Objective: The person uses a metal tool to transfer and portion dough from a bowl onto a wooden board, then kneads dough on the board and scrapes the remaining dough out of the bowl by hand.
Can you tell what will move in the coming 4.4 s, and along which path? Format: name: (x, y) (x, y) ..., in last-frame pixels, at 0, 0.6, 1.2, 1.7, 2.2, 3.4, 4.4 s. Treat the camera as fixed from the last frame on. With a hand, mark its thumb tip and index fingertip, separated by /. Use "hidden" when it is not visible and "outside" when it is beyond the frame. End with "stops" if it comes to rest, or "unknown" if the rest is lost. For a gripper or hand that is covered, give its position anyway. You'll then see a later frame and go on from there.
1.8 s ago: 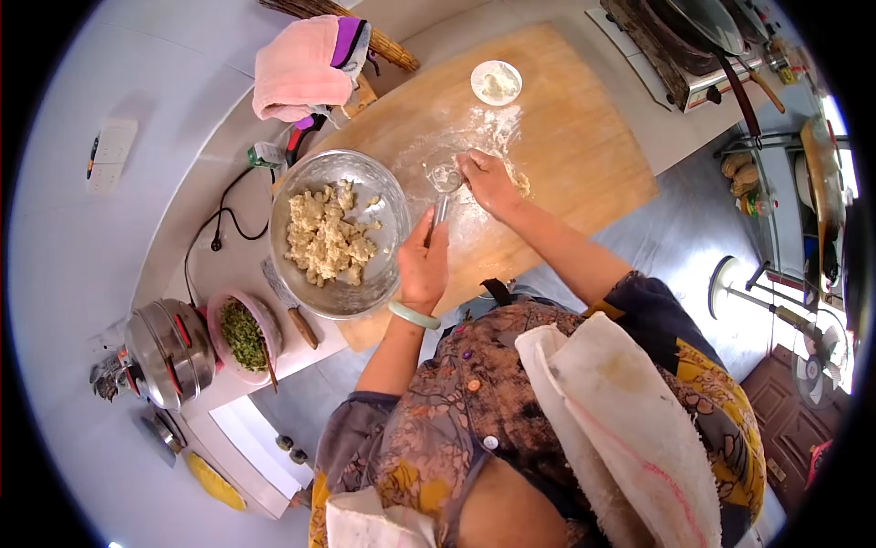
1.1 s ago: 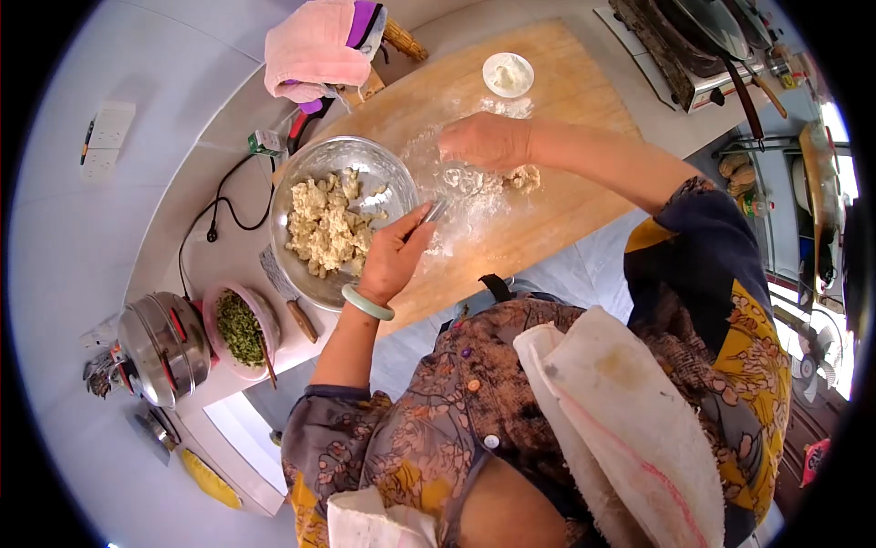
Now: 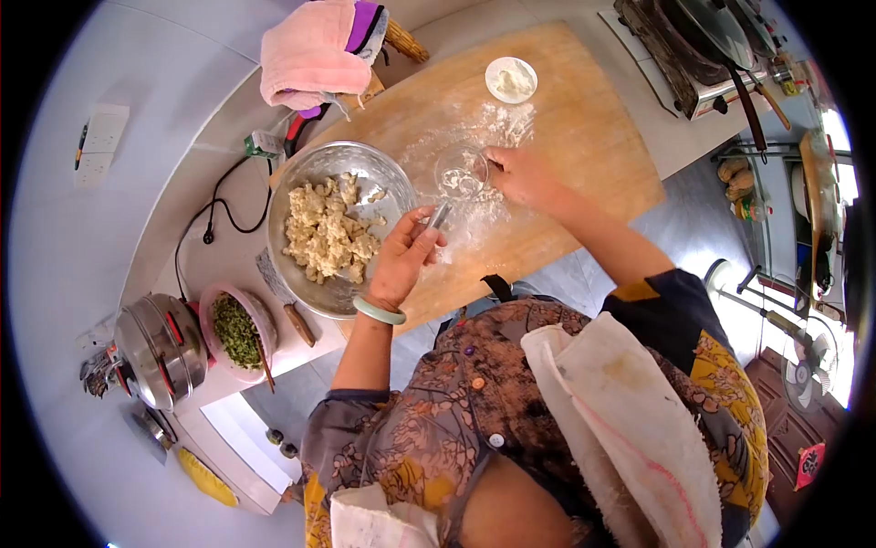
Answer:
metal dough whisk: (446, 204) (444, 190) (449, 192) (459, 188) (457, 192) (460, 196) (464, 198)
left hand: (432, 232)/(435, 212) (447, 218)/(443, 202) (449, 218)/(446, 202) (460, 217)/(460, 206) (459, 221)/(462, 208) (460, 226)/(461, 215) (461, 228)/(463, 218)
right hand: (480, 168)/(488, 172) (479, 179)/(487, 177) (474, 177)/(478, 183) (474, 159)/(476, 174) (470, 187)/(464, 188) (483, 174)/(472, 183) (480, 180)/(482, 179)

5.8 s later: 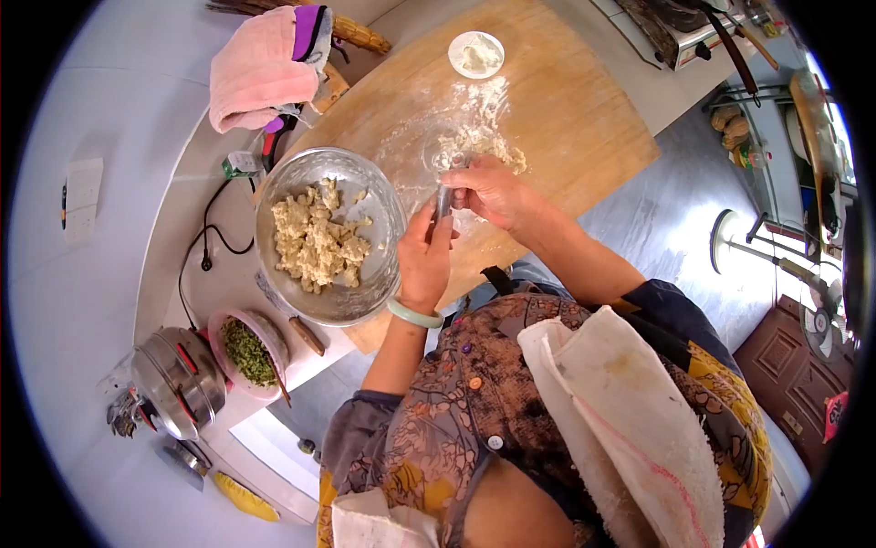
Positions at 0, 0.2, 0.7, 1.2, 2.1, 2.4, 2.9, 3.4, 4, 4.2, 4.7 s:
left hand: (449, 218)/(443, 195) (449, 220)/(446, 196) (457, 220)/(455, 202) (459, 222)/(455, 203) (455, 225)/(453, 209) (448, 225)/(448, 211) (455, 227)/(455, 212) (453, 223)/(452, 206) (449, 221)/(446, 204) stops
right hand: (446, 177)/(451, 179) (440, 177)/(444, 177) (460, 162)/(460, 163) (462, 167)/(464, 160) (456, 168)/(454, 156) (458, 172)/(447, 156) (454, 176)/(445, 170) (451, 178)/(447, 166) (453, 161)/(449, 158) (464, 156)/(462, 154) (458, 173)/(459, 170)

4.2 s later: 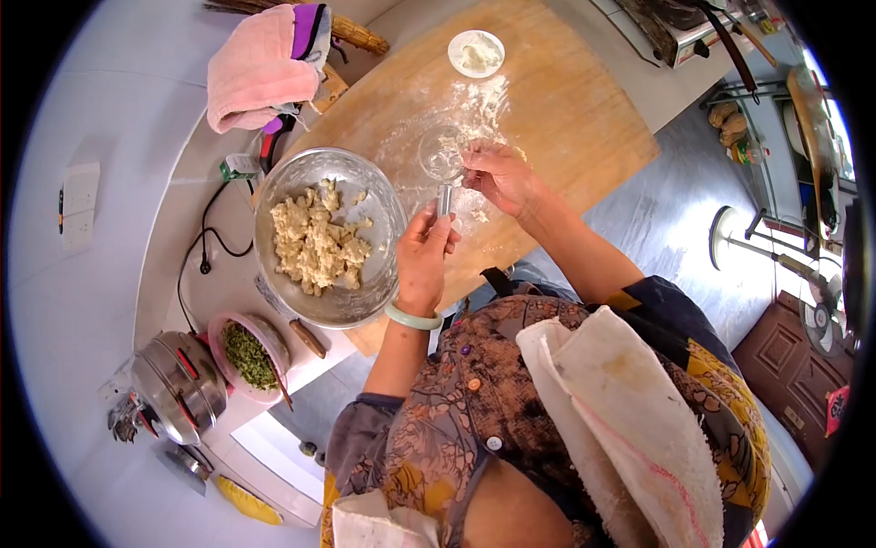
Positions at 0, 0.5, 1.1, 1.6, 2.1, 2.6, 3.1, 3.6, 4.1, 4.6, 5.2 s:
right hand: (466, 154)/(463, 153) (459, 172)/(460, 169) (455, 163)/(457, 167) (462, 158)/(453, 161) (468, 158)/(449, 157) (459, 158)/(452, 154) (455, 164)/(444, 166) (458, 158)/(455, 162) (468, 150)/(459, 154) (488, 146)/(470, 156) (465, 171)/(463, 169)

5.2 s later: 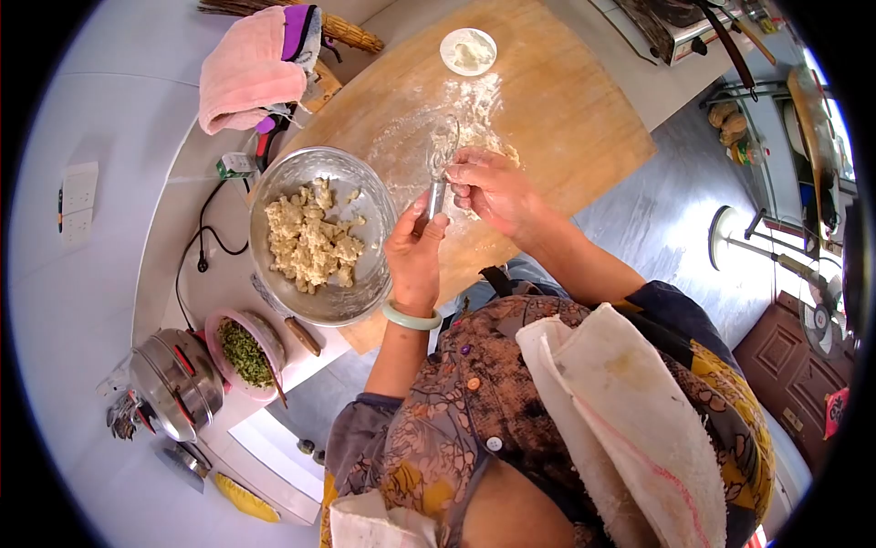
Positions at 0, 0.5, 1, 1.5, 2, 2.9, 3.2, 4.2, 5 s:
left hand: (442, 218)/(429, 194) (440, 225)/(425, 201) (436, 222)/(427, 201) (425, 223)/(425, 209) (424, 224)/(426, 209) (429, 214)/(440, 208) (427, 214)/(432, 204) (450, 220)/(446, 206) (460, 218)/(459, 202)
right hand: (454, 169)/(452, 166) (446, 167)/(439, 175) (455, 145)/(448, 171) (469, 166)/(466, 165) (450, 172)/(450, 175) (446, 173)/(462, 183) (486, 143)/(488, 166) (476, 151)/(477, 170) (463, 179)/(465, 182)

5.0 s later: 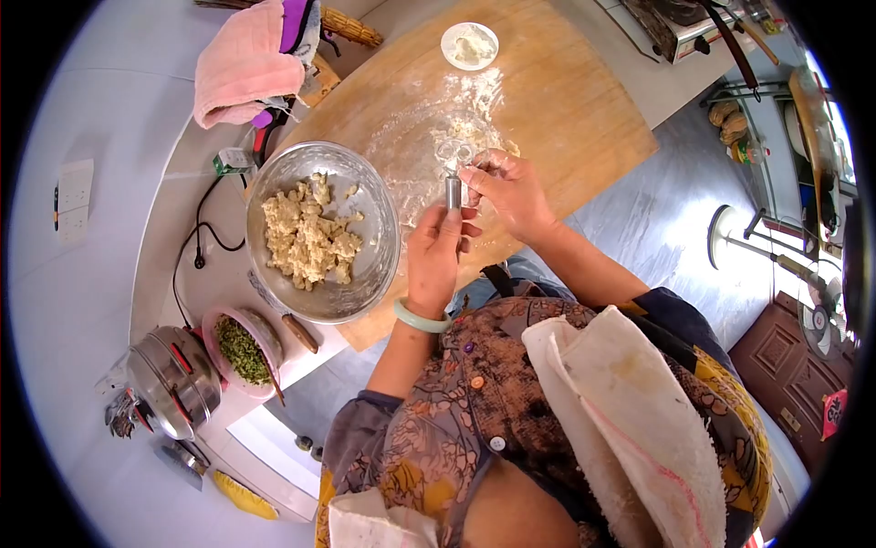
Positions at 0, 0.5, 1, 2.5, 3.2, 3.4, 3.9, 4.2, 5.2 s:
right hand: (463, 175)/(466, 178) (479, 135)/(474, 146) (490, 130)/(477, 141) (461, 129)/(466, 130) (467, 164)/(456, 178) (469, 159)/(462, 173) (471, 152)/(471, 146) (469, 157)/(466, 153) (467, 162)/(482, 157)

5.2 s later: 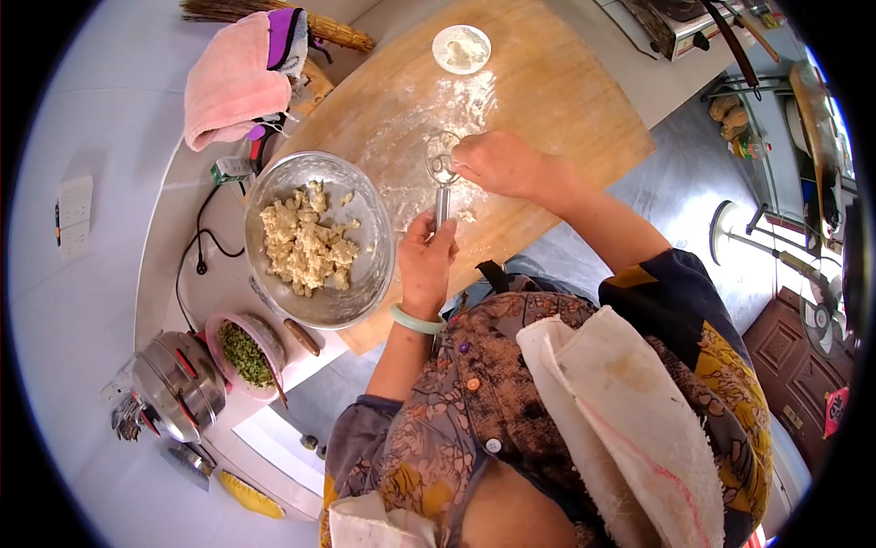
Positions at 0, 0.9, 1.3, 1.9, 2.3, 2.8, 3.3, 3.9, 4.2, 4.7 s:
metal dough whisk: (442, 190) (442, 191) (443, 199) (435, 194) (436, 195) (456, 202) (460, 208) (453, 202) (457, 201) (461, 205)
left hand: (451, 222)/(448, 213) (442, 226)/(450, 212) (451, 232)/(455, 221) (437, 226)/(446, 214) (434, 226)/(448, 209) (446, 234)/(460, 217) (446, 239)/(465, 224) (440, 234)/(468, 221) (445, 233)/(467, 219) (452, 236)/(468, 223)
right hand: (456, 170)/(472, 164) (456, 169)/(451, 166) (451, 167)/(453, 173) (452, 180)/(443, 165) (470, 160)/(465, 174) (471, 156)/(460, 172) (475, 171)/(467, 175) (466, 184)/(469, 182) (474, 179)/(478, 177) (468, 179)/(463, 180)

